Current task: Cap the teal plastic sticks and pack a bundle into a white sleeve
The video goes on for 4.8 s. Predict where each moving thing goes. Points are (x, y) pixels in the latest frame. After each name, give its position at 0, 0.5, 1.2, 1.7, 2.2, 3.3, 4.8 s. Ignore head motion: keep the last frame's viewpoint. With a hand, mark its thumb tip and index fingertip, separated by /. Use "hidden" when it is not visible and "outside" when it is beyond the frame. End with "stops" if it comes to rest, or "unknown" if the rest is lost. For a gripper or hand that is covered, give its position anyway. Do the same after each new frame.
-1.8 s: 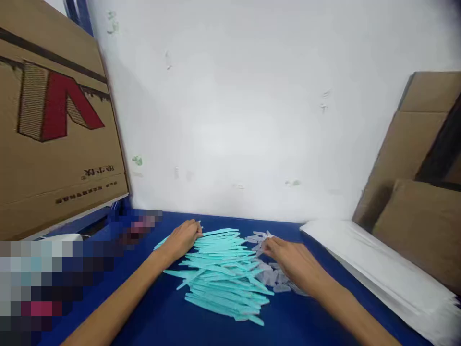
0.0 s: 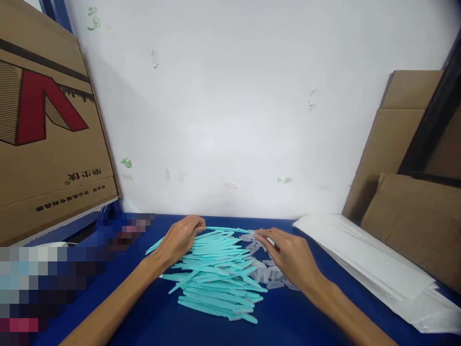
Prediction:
teal plastic stick: (226, 230) (226, 233) (229, 236) (214, 222) (183, 226) hidden hidden
translucent plastic cap: (255, 233) (251, 237) (246, 238) (232, 222) (197, 221) hidden hidden
teal plastic stick: hidden hidden hidden hidden hidden (210, 235) (228, 235)
left hand: (201, 226)/(203, 230) (203, 226)/(204, 232) (207, 230)/(209, 235) (198, 222)/(200, 225) (171, 230)/(172, 235) (197, 234)/(197, 237) (210, 233)/(211, 235)
right hand: (261, 238)/(254, 233) (259, 240)/(253, 236) (256, 240)/(249, 239) (259, 239)/(252, 237) (259, 247)/(253, 247) (260, 250)/(257, 250) (260, 241)/(253, 232)

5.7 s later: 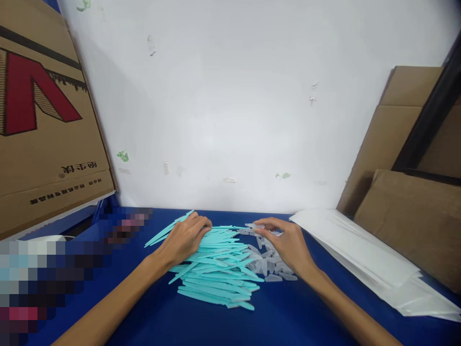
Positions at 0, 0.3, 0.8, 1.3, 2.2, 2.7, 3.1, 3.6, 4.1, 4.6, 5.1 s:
teal plastic stick: (227, 228) (226, 230) (227, 229) (228, 227) (213, 214) (177, 222) hidden hidden hidden hidden hidden
translucent plastic cap: (251, 226) (247, 230) (247, 231) (248, 226) (229, 212) (190, 212) hidden hidden hidden hidden hidden
left hand: (208, 227)/(209, 230) (209, 229)/(210, 231) (208, 226)/(209, 230) (207, 225)/(209, 229) (196, 216)/(200, 216) (169, 223)/(170, 230) (204, 233)/(205, 230) (207, 238)/(207, 237) (204, 235)/(202, 236) (204, 233)/(207, 229) (205, 234)/(206, 236)
right hand: (256, 227)/(254, 225) (252, 232)/(250, 230) (252, 231)/(251, 229) (253, 230)/(253, 227) (250, 233)/(245, 221) (260, 236)/(251, 232) (257, 241)/(250, 236) (255, 240)/(252, 239) (256, 241)/(257, 244) (254, 243)/(250, 242) (253, 241)/(252, 246)

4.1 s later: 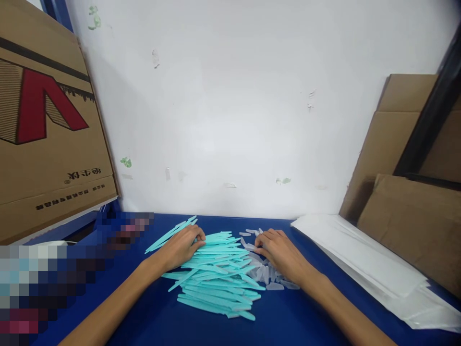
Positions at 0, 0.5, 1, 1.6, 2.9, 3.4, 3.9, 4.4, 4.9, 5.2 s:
teal plastic stick: (216, 239) (217, 238) (217, 239) (219, 240) (225, 240) (229, 244) (190, 215) (179, 227) hidden hidden
translucent plastic cap: hidden hidden hidden (250, 245) (246, 245) (244, 249) (203, 207) (192, 219) hidden hidden
left hand: (205, 241)/(203, 242) (205, 239)/(208, 235) (206, 240)/(207, 242) (208, 239)/(208, 243) (212, 237)/(213, 241) (218, 240)/(220, 242) (185, 219)/(186, 219) (175, 228)/(174, 232) (208, 241)/(209, 242) (210, 243)/(211, 245)
right hand: (257, 247)/(258, 250) (255, 249)/(251, 248) (254, 247)/(254, 253) (255, 244)/(255, 248) (249, 245)/(247, 245) (249, 254)/(240, 250) (254, 246)/(249, 245) (253, 251)/(250, 252) (257, 247)/(257, 251) (256, 247)/(257, 250)

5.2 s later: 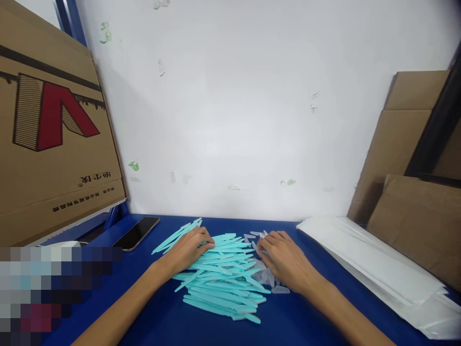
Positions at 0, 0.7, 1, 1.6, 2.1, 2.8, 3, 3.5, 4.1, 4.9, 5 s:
teal plastic stick: (225, 244) (225, 240) (229, 240) (232, 241) (234, 242) (236, 243) (236, 244) (218, 225) (188, 230) hidden hidden
translucent plastic cap: hidden hidden (256, 247) (255, 247) (254, 247) (252, 246) (252, 247) (235, 224) (199, 221) hidden hidden
left hand: (215, 245)/(216, 246) (212, 236)/(213, 241) (213, 236)/(216, 239) (214, 238)/(217, 240) (215, 239)/(219, 240) (216, 241)/(223, 241) (217, 240)/(224, 242) (203, 226)/(208, 226) (191, 231)/(193, 233) (214, 245)/(214, 248) (214, 242)/(214, 245)
right hand: (261, 249)/(261, 253) (260, 250)/(260, 254) (262, 246)/(263, 254) (263, 246)/(263, 253) (261, 246)/(261, 256) (256, 249)/(252, 249) (256, 250)/(251, 249) (259, 245)/(251, 234) (265, 251)/(264, 256) (263, 246)/(260, 252) (269, 249)/(259, 251)

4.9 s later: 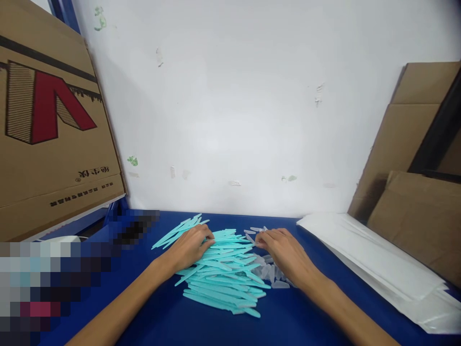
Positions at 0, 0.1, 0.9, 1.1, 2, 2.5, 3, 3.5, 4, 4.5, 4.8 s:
teal plastic stick: (222, 237) (223, 236) (222, 227) (226, 230) (233, 236) (235, 240) (194, 222) (189, 227) hidden hidden hidden
translucent plastic cap: hidden (254, 239) (251, 232) (251, 232) (251, 236) (250, 242) (207, 216) (204, 219) hidden hidden hidden
left hand: (214, 241)/(214, 243) (214, 238)/(214, 241) (212, 230)/(214, 231) (212, 228)/(213, 233) (214, 232)/(216, 242) (222, 240)/(225, 243) (188, 223)/(187, 229) (186, 232)/(185, 231) (206, 231)/(209, 231) (206, 235)/(207, 241) (206, 231)/(206, 238)
right hand: (263, 242)/(260, 248) (269, 244)/(259, 246) (267, 240)/(254, 235) (269, 240)/(253, 234) (261, 241)/(248, 235) (259, 244)/(248, 241) (257, 243)/(247, 240) (258, 244)/(248, 240) (262, 247)/(251, 236) (269, 247)/(251, 235) (266, 243)/(256, 238)

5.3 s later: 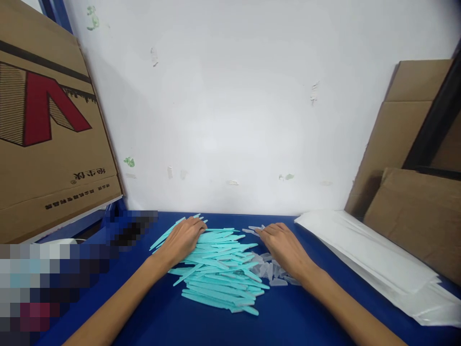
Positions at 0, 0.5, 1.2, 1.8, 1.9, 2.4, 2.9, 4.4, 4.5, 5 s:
teal plastic stick: (216, 230) (225, 227) (227, 228) (229, 230) (228, 232) (228, 226) (230, 227) (197, 226) (194, 226) (197, 231)
translucent plastic cap: (256, 229) (253, 228) (254, 229) (253, 229) (250, 232) (250, 228) (250, 229) (210, 220) (208, 221) (209, 225)
left hand: (203, 227)/(206, 231) (204, 225)/(209, 227) (205, 224)/(210, 227) (207, 226)/(212, 229) (208, 227)/(214, 231) (206, 223)/(211, 227) (208, 222)/(212, 227) (186, 228)/(187, 235) (184, 232)/(185, 237) (197, 229)/(198, 231)
right hand: (267, 237)/(254, 232) (261, 232)/(255, 231) (259, 233)/(252, 229) (257, 233)/(250, 231) (255, 235)/(249, 232) (260, 229)/(255, 227) (256, 231)/(252, 229) (260, 231)/(271, 235) (258, 233)/(269, 236) (262, 233)/(264, 235)

